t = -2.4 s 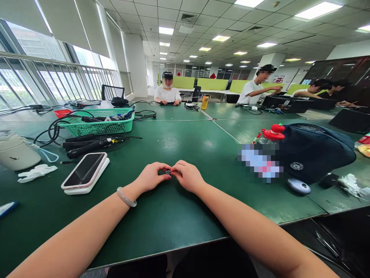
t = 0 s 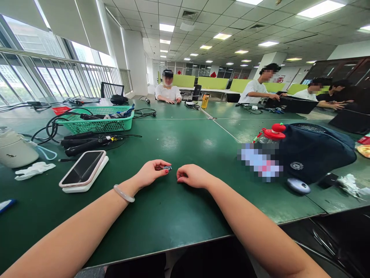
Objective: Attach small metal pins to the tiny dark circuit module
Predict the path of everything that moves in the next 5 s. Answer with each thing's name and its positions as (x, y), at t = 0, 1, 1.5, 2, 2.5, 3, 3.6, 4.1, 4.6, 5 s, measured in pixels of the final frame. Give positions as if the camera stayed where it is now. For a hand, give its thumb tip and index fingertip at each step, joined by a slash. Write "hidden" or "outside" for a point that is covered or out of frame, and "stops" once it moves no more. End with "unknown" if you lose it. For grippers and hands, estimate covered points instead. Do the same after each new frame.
left hand: (169, 172)/(171, 166) (172, 175)/(173, 170) (172, 175)/(174, 170) (172, 176)/(175, 171) (172, 177)/(175, 172) (173, 178)/(175, 173) (172, 176)/(174, 171) (172, 176)/(174, 171) (172, 174)/(173, 168) (172, 172)/(171, 165)
right hand: (180, 180)/(179, 181) (179, 168)/(177, 170) (177, 168)/(175, 169) (175, 170)/(173, 171) (176, 169)/(175, 171) (174, 172)/(174, 173) (184, 177)/(185, 179) (182, 179)/(182, 178) (176, 175)/(176, 176) (175, 169)/(175, 171)

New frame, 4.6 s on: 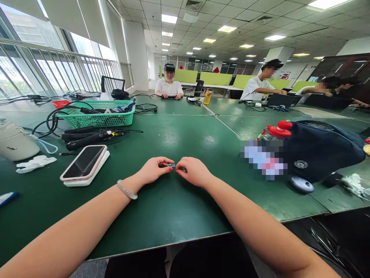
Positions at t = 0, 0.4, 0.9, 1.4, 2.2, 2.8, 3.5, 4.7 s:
right hand: (178, 171)/(177, 172) (176, 165)/(177, 167) (174, 166)/(173, 167) (183, 165)/(184, 164) (185, 168)/(184, 171) (184, 168)/(184, 170) (179, 165)/(177, 166) (175, 169)/(175, 166)

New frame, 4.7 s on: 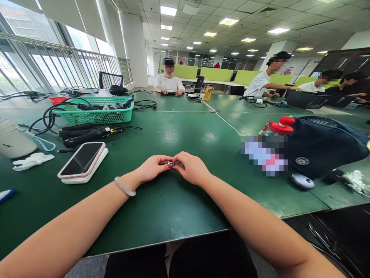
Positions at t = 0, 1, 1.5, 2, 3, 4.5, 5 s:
left hand: (174, 167)/(178, 162) (127, 152)/(132, 150) unknown
right hand: (174, 167)/(174, 164) (179, 158)/(180, 158) (178, 160)/(179, 164) (183, 152)/(182, 156) (185, 154)/(184, 153) (172, 170)/(171, 170) (176, 165)/(174, 167)

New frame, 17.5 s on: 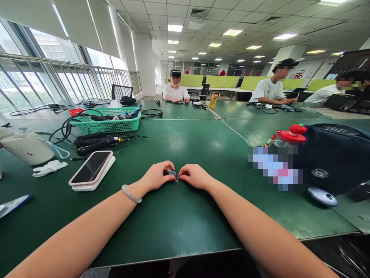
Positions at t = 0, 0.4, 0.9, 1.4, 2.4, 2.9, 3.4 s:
left hand: (175, 178)/(174, 172) (175, 180)/(172, 173) (178, 179)/(172, 172) (178, 180)/(171, 173) (172, 171)/(170, 168) (174, 174)/(171, 170) (176, 178)/(173, 173)
right hand: (180, 178)/(179, 179) (181, 176)/(179, 178) (175, 172)/(176, 173) (174, 174)/(175, 174) (179, 181)/(178, 178) (178, 177)/(178, 180) (179, 171)/(177, 174)

